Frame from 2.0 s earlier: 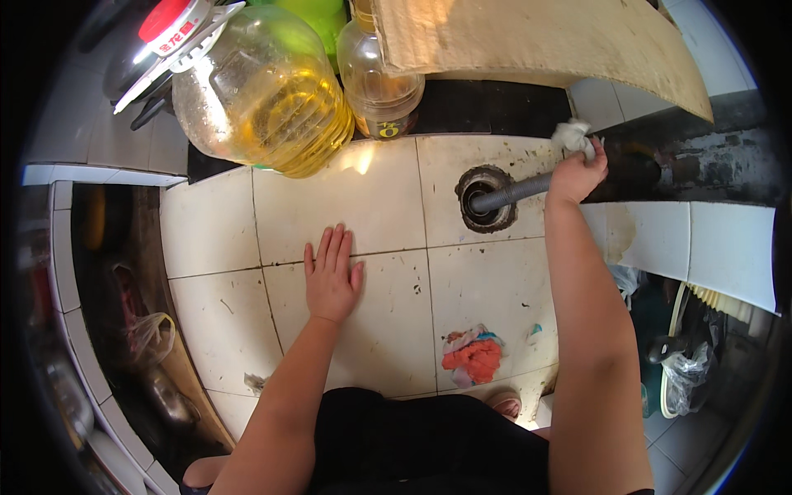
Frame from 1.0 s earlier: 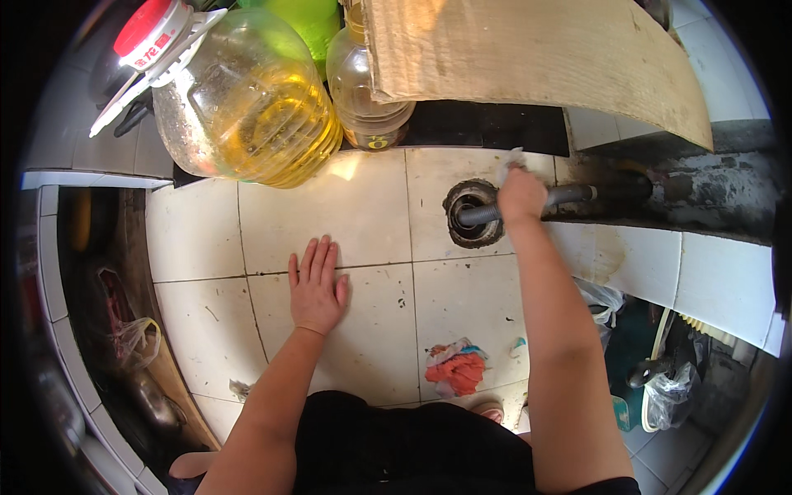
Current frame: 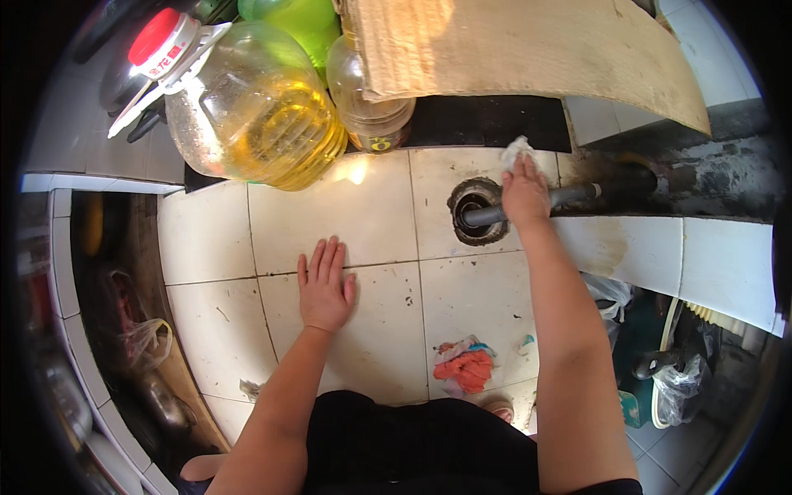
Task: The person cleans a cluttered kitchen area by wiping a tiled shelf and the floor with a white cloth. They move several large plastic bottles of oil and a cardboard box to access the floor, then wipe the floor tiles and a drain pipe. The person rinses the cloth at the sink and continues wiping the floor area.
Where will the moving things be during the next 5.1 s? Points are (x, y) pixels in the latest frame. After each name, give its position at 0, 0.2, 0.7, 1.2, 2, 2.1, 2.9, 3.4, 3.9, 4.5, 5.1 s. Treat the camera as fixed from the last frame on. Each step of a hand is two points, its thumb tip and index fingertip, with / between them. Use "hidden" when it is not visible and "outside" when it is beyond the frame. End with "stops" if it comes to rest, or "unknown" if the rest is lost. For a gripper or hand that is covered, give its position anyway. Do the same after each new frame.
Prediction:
white cloth: (517, 152) (501, 152) (484, 152) (399, 163) (546, 227) (541, 217) (507, 139) (529, 200) (573, 181) (533, 199) (519, 216)
right hand: (496, 172)/(512, 154) (472, 168)/(498, 154) (465, 179)/(480, 158) (380, 197)/(400, 164) (533, 228)/(540, 221) (541, 218)/(542, 210) (498, 160)/(509, 135) (515, 209)/(528, 197) (538, 182)/(552, 172) (514, 204)/(528, 189) (492, 239)/(514, 219)

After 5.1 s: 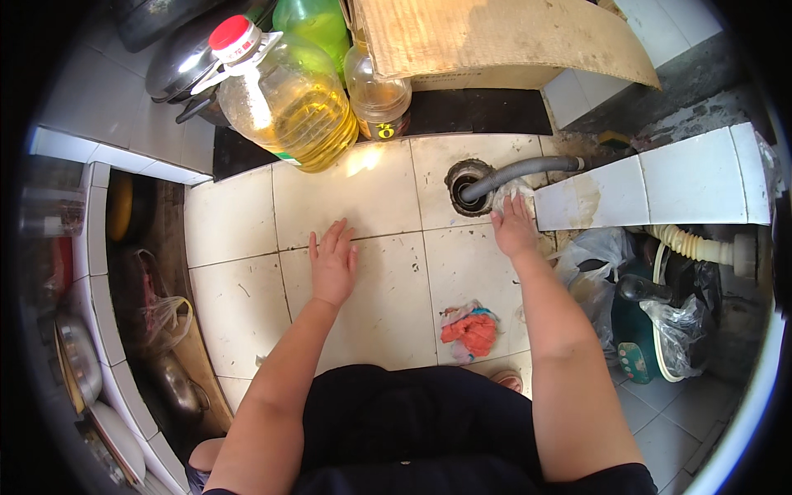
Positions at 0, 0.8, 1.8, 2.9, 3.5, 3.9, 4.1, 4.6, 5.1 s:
white cloth: (512, 196) (445, 161) (498, 137) (432, 154) (427, 161) (418, 193) (382, 264) (442, 157) (368, 170)
left hand: (355, 249)/(353, 233) (355, 264)/(352, 247) (335, 263)/(333, 248) (344, 260)/(347, 250) (342, 256)/(347, 251) (346, 266)/(351, 260) (349, 256)/(352, 248) (336, 263)/(339, 254) (326, 270)/(330, 265)
right hand: (489, 217)/(508, 200) (443, 191)/(446, 168) (478, 152)/(499, 143) (439, 169)/(438, 159) (439, 198)/(426, 181) (431, 239)/(410, 226) (419, 267)/(401, 264) (425, 162)/(457, 148) (332, 192)/(349, 164)

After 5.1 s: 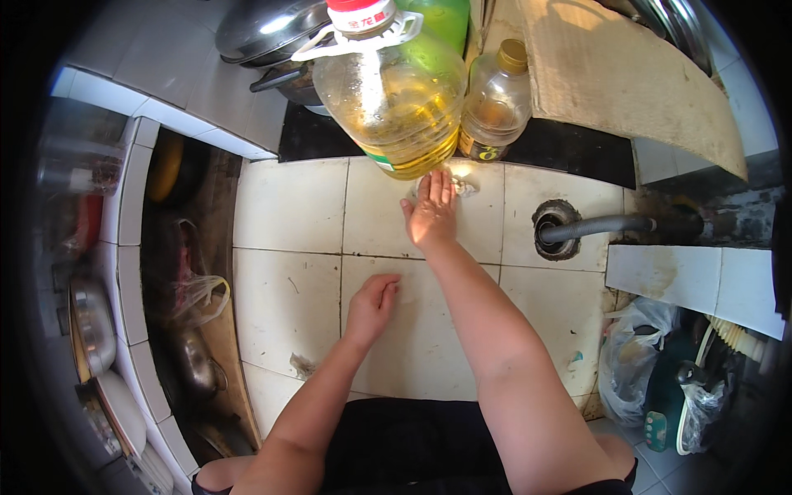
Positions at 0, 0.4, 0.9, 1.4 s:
white cloth: (450, 186) (503, 179) (452, 180) (413, 265)
left hand: (389, 285)/(394, 279) (397, 188)/(374, 155) (368, 192)/(359, 164) (356, 243)/(356, 217)
right hand: (408, 201)/(430, 175) (493, 191)/(508, 174) (421, 205)/(422, 184) (434, 268)/(423, 258)

